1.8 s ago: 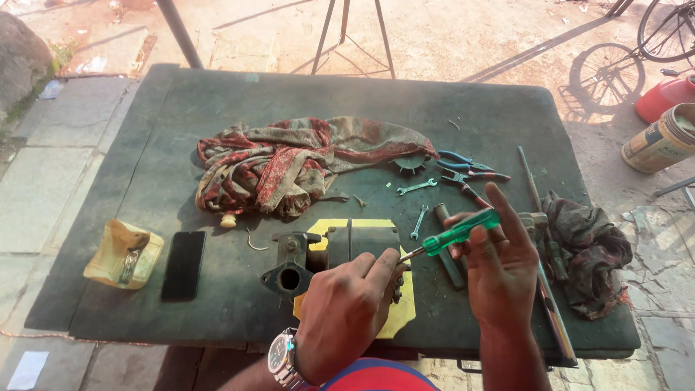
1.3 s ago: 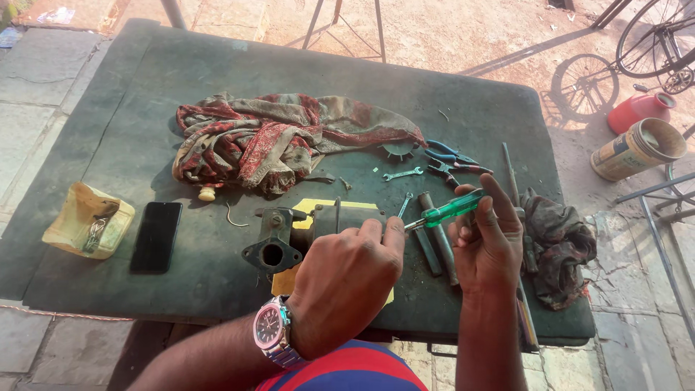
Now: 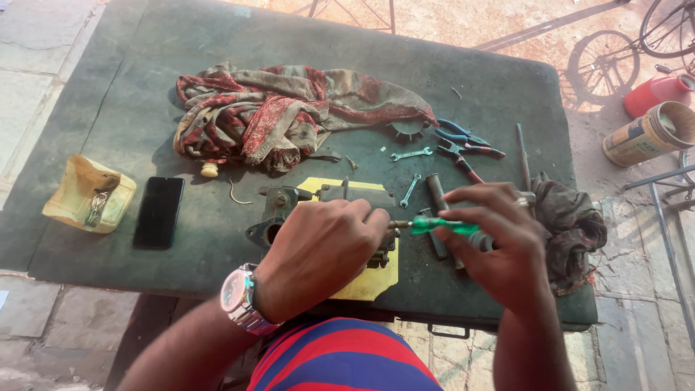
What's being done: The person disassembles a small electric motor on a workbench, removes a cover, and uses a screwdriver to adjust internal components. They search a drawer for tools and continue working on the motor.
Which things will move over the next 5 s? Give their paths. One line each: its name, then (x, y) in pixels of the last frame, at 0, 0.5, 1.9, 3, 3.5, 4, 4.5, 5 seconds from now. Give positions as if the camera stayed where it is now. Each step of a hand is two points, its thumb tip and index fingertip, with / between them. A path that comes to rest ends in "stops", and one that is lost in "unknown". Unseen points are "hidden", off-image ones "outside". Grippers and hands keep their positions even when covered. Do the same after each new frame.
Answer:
green-handled screwdriver: (421, 225) (476, 195) (451, 243) (430, 292) (507, 260) (448, 225) (426, 223) (415, 221)
left hand: (371, 234)/(361, 235) (341, 185)/(338, 131) (339, 211)/(327, 170) (377, 289)/(380, 278) (375, 263)/(376, 218) (361, 253)/(390, 234) (356, 253)/(383, 233) (356, 250)/(381, 229)
right hand: (436, 232)/(446, 208) (436, 197)/(439, 189) (423, 231)/(423, 227) (446, 303)/(469, 301) (527, 273)/(600, 253) (460, 229)/(531, 200) (439, 230)/(505, 197) (495, 217)/(484, 198)

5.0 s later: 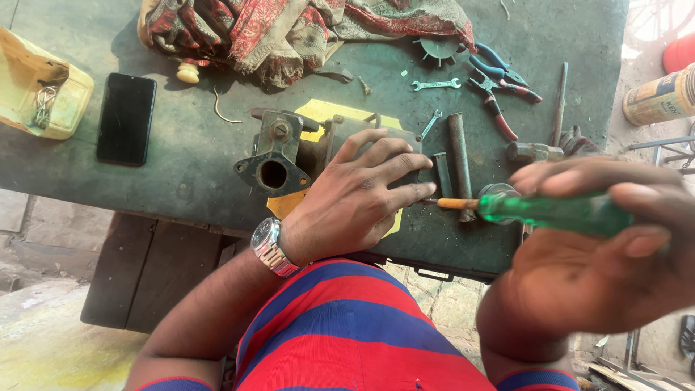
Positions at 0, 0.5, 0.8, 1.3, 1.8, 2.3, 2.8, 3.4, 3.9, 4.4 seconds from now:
green-handled screwdriver: (500, 207) (474, 221) (484, 223) (494, 244) (505, 334) (508, 293) (510, 263) (508, 264) (490, 273) (494, 296)
left hand: (393, 209)/(430, 189) (399, 221)/(423, 156) (402, 222)/(426, 158) (411, 234)/(438, 169) (408, 246)/(437, 183) (413, 250)/(443, 189) (415, 253)/(439, 190) (415, 251)/(438, 187) (421, 245)/(438, 182) (418, 246)/(438, 180)
right hand: (646, 239)/(619, 197) (693, 248)/(604, 253) outside/(617, 249) (643, 285)/(613, 301) (600, 321)/(556, 327) (612, 369)/(564, 341) (582, 255)/(546, 264) (633, 225)/(585, 245) (607, 238)/(565, 280) (649, 289)/(577, 311)

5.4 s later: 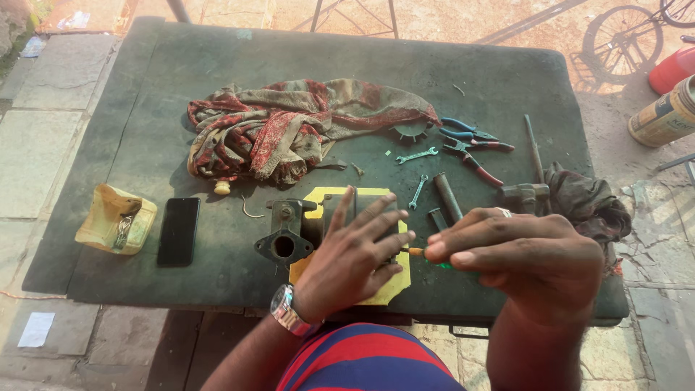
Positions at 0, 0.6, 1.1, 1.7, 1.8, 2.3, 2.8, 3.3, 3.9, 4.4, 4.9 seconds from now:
green-handled screwdriver: (432, 256) (438, 238) (440, 241) (447, 237) (442, 234) (521, 247) (465, 274) (426, 189) (493, 185) (445, 191) (437, 191)
left hand: (403, 268)/(410, 235) (398, 255)/(403, 252) (396, 254)/(401, 251) (392, 253)/(402, 250) (392, 252)/(400, 251) (404, 249)/(403, 246) (419, 250)/(421, 248) (401, 220)/(403, 201) (409, 230)/(408, 184) (404, 241)/(410, 198) (403, 243)/(407, 199)
right hand: (464, 280)/(455, 246) (447, 251)/(460, 214) (464, 262)/(471, 214) (460, 234)/(468, 207) (456, 238)/(456, 210) (591, 250)/(580, 221) (416, 254)/(427, 241) (415, 195)/(419, 188) (513, 126)/(511, 122) (488, 134)/(483, 140) (497, 141)/(479, 143)

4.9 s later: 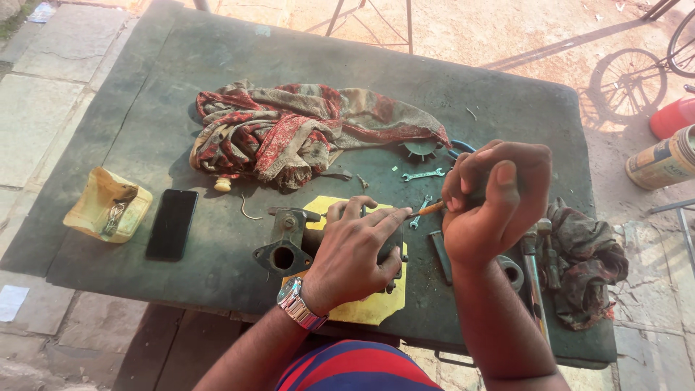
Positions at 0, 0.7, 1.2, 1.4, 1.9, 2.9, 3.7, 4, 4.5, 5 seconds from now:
green-handled screwdriver: (441, 205) (448, 197) (446, 186) (438, 194) (406, 170) (449, 196) (481, 184) (477, 190) (471, 200) (464, 211)
left hand: (396, 251)/(406, 207) (397, 252)/(409, 203) (399, 247)/(408, 202) (407, 246)/(401, 209) (388, 236)/(385, 193) (420, 245)/(411, 206) (424, 239)/(411, 212) (424, 242)/(412, 215) (424, 236)/(413, 218) (426, 240)/(417, 219)
right hand: (512, 163)/(491, 163) (524, 157)/(496, 161) (486, 142)/(466, 168) (504, 132)/(484, 174) (458, 104)/(445, 125) (499, 132)/(485, 177) (513, 124)/(489, 150) (477, 149)/(466, 199) (441, 174)/(441, 207) (495, 133)/(479, 170)

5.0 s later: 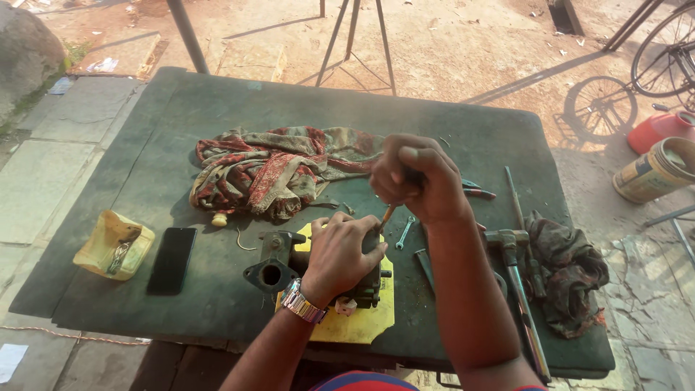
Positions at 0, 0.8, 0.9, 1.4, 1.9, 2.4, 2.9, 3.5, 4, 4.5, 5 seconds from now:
green-handled screwdriver: (391, 206) (391, 222) (390, 225) (379, 206) (381, 197) (388, 187) (393, 191) (393, 210) (362, 218) (335, 214) (378, 198)
left hand: (386, 248)/(377, 230) (385, 248)/(373, 231) (385, 247)/(374, 230) (390, 263)/(372, 228) (385, 261)/(371, 230) (385, 261)/(372, 233) (388, 256)/(373, 226) (375, 232)/(385, 240) (365, 231)/(377, 242) (357, 229)/(370, 239) (363, 235)/(376, 244)
right hand: (401, 138)/(398, 171) (384, 154)/(400, 190) (380, 171)/(404, 193) (378, 147)/(395, 177) (383, 143)/(394, 175) (396, 137)/(383, 159) (399, 146)/(400, 173) (402, 144)/(400, 177) (391, 147)/(389, 179) (363, 143)/(372, 193) (393, 138)/(385, 163)

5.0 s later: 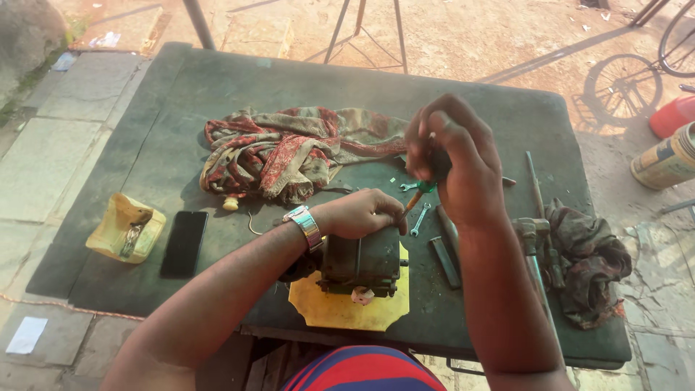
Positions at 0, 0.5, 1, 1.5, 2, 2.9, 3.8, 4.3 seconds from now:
green-handled screwdriver: (422, 187) (439, 186) (445, 185) (443, 183) (437, 187) (428, 178) (441, 183) (434, 181)
left hand: (391, 222)/(403, 232) (394, 226)/(403, 234) (396, 221)/(404, 231) (395, 217)/(403, 226) (394, 218)/(404, 227) (383, 211)/(394, 215) stops
right hand: (444, 122)/(430, 149) (454, 129)/(447, 129) (461, 154)/(446, 139) (452, 160)/(453, 137) (447, 167)/(437, 147) (409, 156)/(409, 136) (443, 166)/(452, 133) (441, 165)/(447, 134)

